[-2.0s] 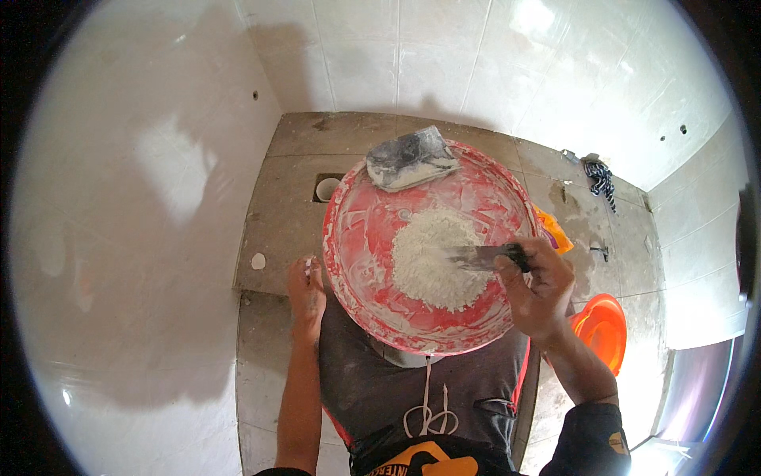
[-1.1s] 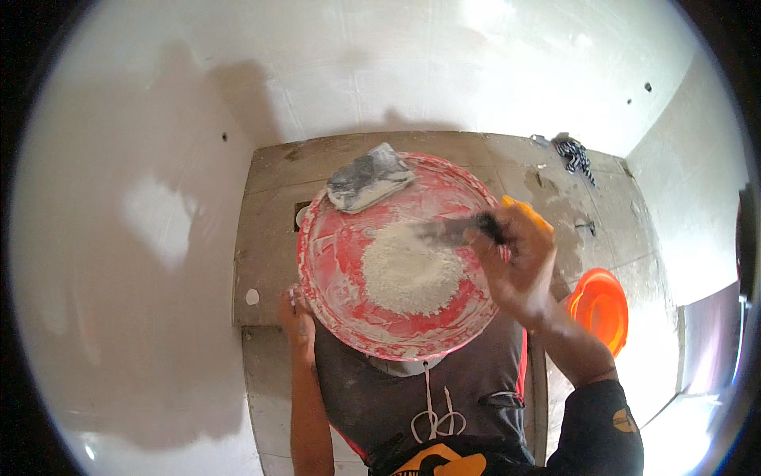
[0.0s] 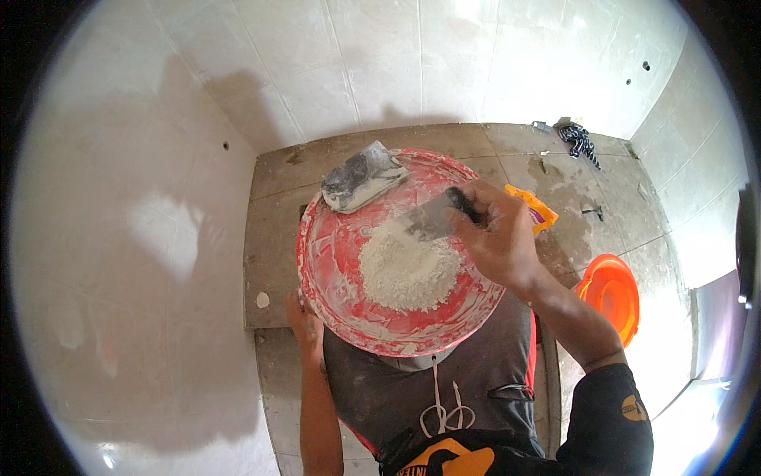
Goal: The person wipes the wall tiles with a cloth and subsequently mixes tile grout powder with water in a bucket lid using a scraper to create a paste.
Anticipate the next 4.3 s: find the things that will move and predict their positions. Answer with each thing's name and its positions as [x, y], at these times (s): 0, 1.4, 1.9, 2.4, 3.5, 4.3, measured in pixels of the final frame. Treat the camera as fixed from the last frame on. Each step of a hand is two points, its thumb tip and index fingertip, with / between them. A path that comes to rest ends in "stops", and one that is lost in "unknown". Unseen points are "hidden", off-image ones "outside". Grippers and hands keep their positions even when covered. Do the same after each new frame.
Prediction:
metal scraper with black handle: [438, 213] [430, 215] [448, 232] [448, 217] [486, 230] [454, 184]
right hand: [456, 214]/[458, 198] [447, 213]/[448, 195] [461, 230]/[466, 213] [462, 220]/[464, 205] [473, 238]/[470, 229] [483, 178]/[482, 167]

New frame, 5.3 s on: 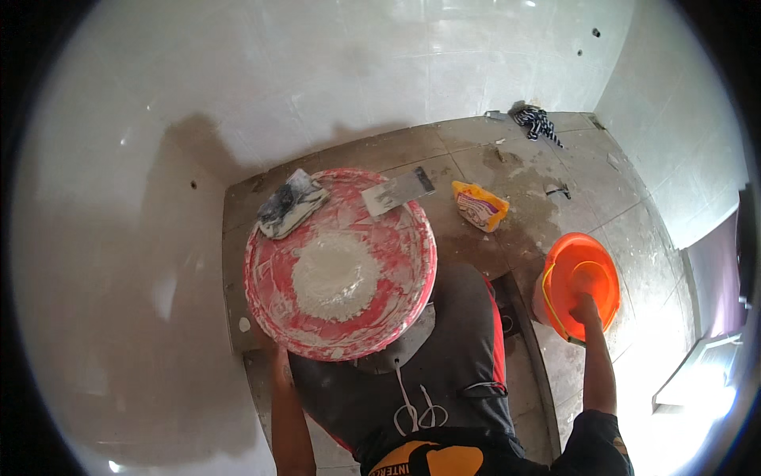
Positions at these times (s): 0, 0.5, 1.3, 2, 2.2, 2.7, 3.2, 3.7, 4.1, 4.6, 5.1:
orange plastic bowl: [589, 286] [574, 270] [596, 263] [270, 212] [258, 222] [233, 233] [219, 279] [236, 282] [246, 284] [241, 339] [245, 354]
left hand: [262, 319]/[260, 310] [220, 338]/[219, 328] [543, 305]/[529, 271] [280, 192]/[296, 194] [258, 221]/[273, 218] [270, 216]/[278, 206] [271, 223]/[269, 207] [274, 230]/[266, 207] [276, 231]/[267, 204] [237, 214]/[257, 202] [249, 222]/[256, 199]
right hand: [570, 309]/[576, 293] [580, 285]/[583, 281] [605, 311]/[600, 302] [422, 233]/[395, 220] [369, 207]/[349, 168] [318, 196]/[312, 186] [304, 170]/[297, 150] [357, 193]/[355, 180] [360, 199]/[355, 186] [349, 175]/[350, 175] [358, 196]/[354, 172]

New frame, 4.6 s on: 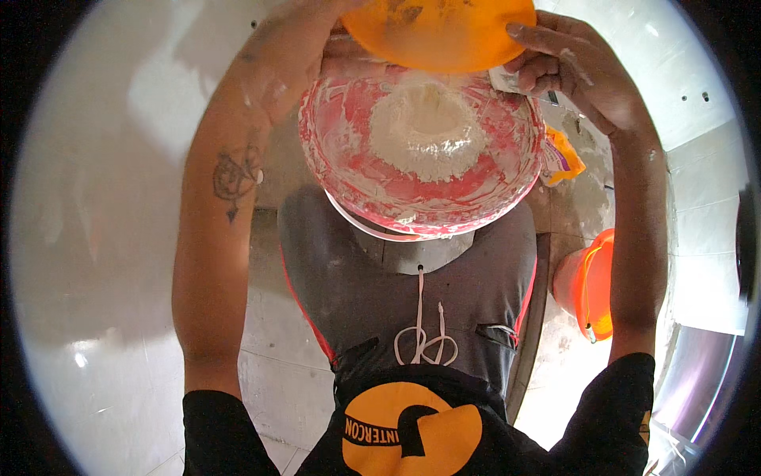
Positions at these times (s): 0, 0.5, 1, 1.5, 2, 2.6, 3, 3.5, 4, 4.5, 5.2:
orange plastic bowl: [438, 14] [446, 29] [444, 36] [443, 41] [441, 41] [440, 43] [444, 47] [443, 53] [444, 59] [460, 73] [470, 34]
left hand: outside/[382, 0] outside [391, 5]/[389, 1] [374, 24]/[375, 12] [371, 29]/[375, 13] [367, 29]/[370, 12] [383, 29]/[372, 7] [366, 29]/[366, 12] [399, 23]/outside [382, 10]/outside outside
right hand: [515, 27]/[499, 34] [524, 48]/[507, 33] [524, 56]/[509, 38] [523, 64]/[510, 40] [521, 64]/[509, 39] [521, 71]/[511, 41] [524, 74]/[514, 43] [529, 78]/[521, 46] [533, 75]/[533, 38] [548, 71]/[548, 26] [559, 33]/[528, 35]

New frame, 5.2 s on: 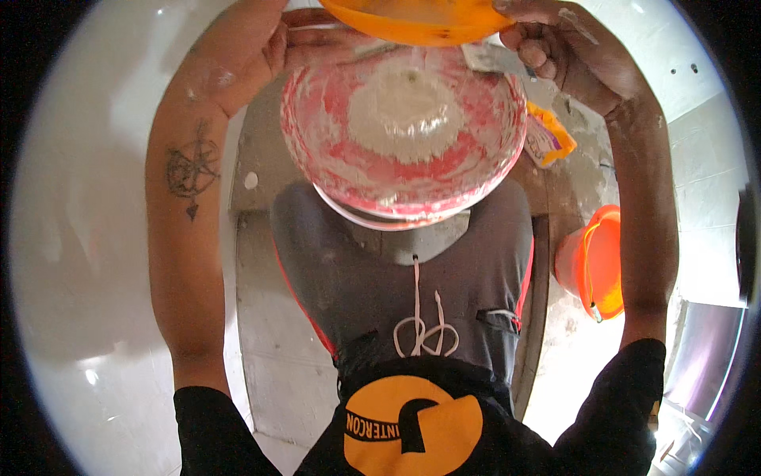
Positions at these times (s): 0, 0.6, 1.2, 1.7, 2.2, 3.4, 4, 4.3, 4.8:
metal scraper with black handle: [502, 62] [502, 62] [502, 62] [487, 60] [380, 28] [386, 29] [349, 25] [327, 49] [361, 23]
grout-stained dark rubber float: [363, 52] [399, 37] [354, 41] [274, 44] [280, 33] [287, 28] [294, 26] stops
orange plastic bowl: [419, 7] [673, 246] [608, 268] stops
left hand: outside [371, 28]/[349, 17] [333, 28]/[321, 32] [242, 46]/[255, 52] [244, 44]/[255, 56] [248, 39]/[259, 49] [253, 39]/[261, 49] [254, 37]/[261, 47] [256, 41]/[265, 52]
right hand: outside/[488, 5] [674, 275]/[668, 274] [604, 296]/[604, 294] [499, 65]/[505, 70] [417, 60]/[428, 52] [439, 51]/[447, 51] [400, 43]/[406, 38] [387, 63]/[397, 60] [424, 49]/[433, 48]

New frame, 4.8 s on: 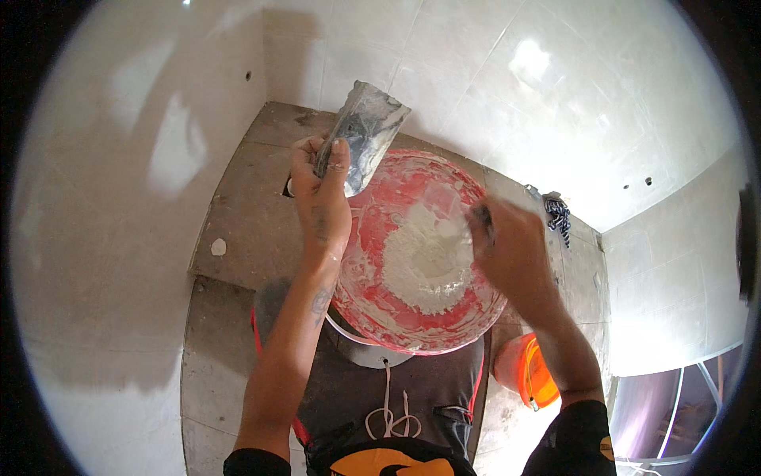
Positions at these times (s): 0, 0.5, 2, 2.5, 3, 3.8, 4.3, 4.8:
metal scraper with black handle: [478, 221] [455, 195] [449, 235] [476, 235] [472, 212] [436, 242] [471, 270] [459, 286]
left hand: [339, 142]/[332, 150] [343, 142]/[336, 145] [343, 139]/[336, 145] [348, 140]/[337, 144] stops
right hand: [475, 217]/[482, 218] [455, 194]/[462, 196] [450, 232]/[453, 228] [479, 224]/[488, 227] [463, 217]/[469, 214] [447, 237]/[445, 228] [482, 273]/[482, 266] [479, 309]/[472, 293]

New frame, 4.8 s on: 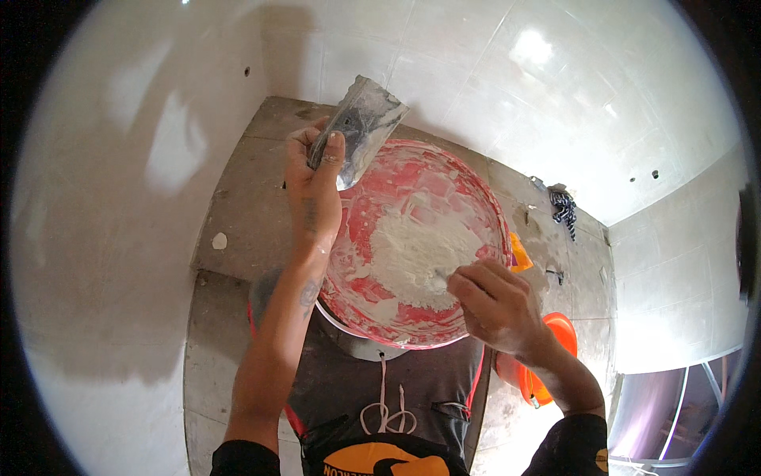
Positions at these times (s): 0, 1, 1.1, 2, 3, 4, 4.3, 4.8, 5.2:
metal scraper with black handle: [447, 280] [462, 336] [450, 309] [422, 308] [378, 255] [409, 152] [393, 160] [460, 177] [449, 200]
grout-stained dark rubber float: [361, 129] [368, 129] [363, 128] [369, 130] [352, 128] [354, 132] [346, 130] [336, 132] [342, 131]
left hand: [336, 134]/[330, 138] [342, 130]/[332, 133] [339, 130]/[331, 134] [337, 137]/[327, 140] [323, 133]/[319, 134] [327, 134]/[324, 144] [322, 133]/[317, 142] [313, 135]/[301, 138] [319, 133]/[312, 145]
right hand: [471, 304]/[462, 287] [465, 360]/[452, 331] [456, 342]/[444, 313] [418, 336]/[407, 303] [374, 283]/[375, 264] [400, 148]/[402, 138] [389, 155]/[388, 143] [466, 182]/[464, 164] [469, 209]/[466, 198]

